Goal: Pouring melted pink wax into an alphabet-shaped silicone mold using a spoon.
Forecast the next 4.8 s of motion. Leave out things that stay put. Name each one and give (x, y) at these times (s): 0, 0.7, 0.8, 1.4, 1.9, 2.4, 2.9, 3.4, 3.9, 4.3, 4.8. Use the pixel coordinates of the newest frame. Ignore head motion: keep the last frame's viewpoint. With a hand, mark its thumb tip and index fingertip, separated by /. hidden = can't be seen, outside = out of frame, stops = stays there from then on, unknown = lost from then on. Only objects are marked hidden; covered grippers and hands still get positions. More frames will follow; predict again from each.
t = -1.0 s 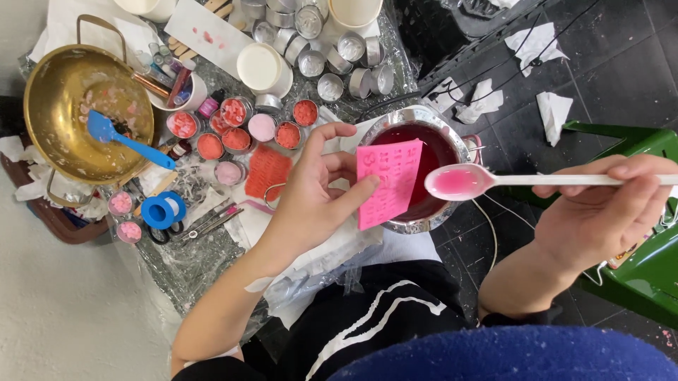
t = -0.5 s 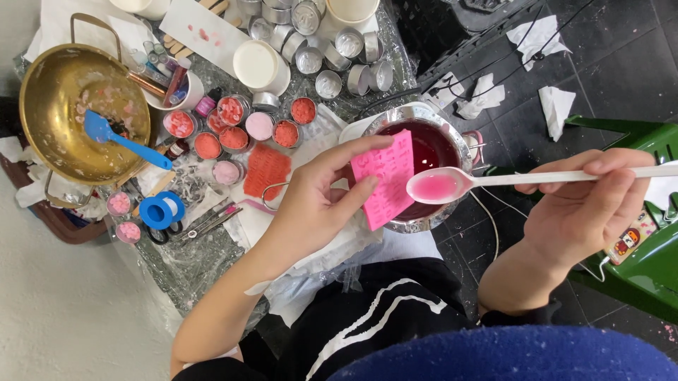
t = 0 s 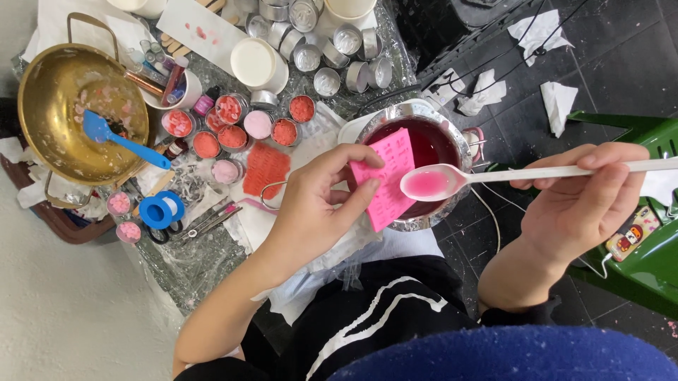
long white plastic spoon: (536, 174) (531, 170) (531, 170) (530, 174) (530, 174) (528, 178) (541, 176) (533, 180) (529, 184) (540, 184) (544, 192)
left hand: (376, 185)/(379, 161) (383, 184)/(383, 160) (385, 184)/(384, 160) (387, 183)/(386, 158) (386, 184)/(385, 160) (385, 185)/(383, 161) (378, 189)/(379, 164) (375, 190)/(367, 139) (374, 190)/(372, 145) (373, 189)/(372, 150) (368, 187)/(367, 155)
right hand: (626, 166)/(584, 167) (624, 167)/(585, 162) (624, 170)/(587, 163) (625, 180)/(588, 168) (632, 180)/(594, 167) (632, 184)/(595, 168) (652, 188)/(612, 172) (637, 195)/(610, 171) (634, 207)/(614, 178) (647, 209)/(623, 180) (642, 217)/(628, 186)

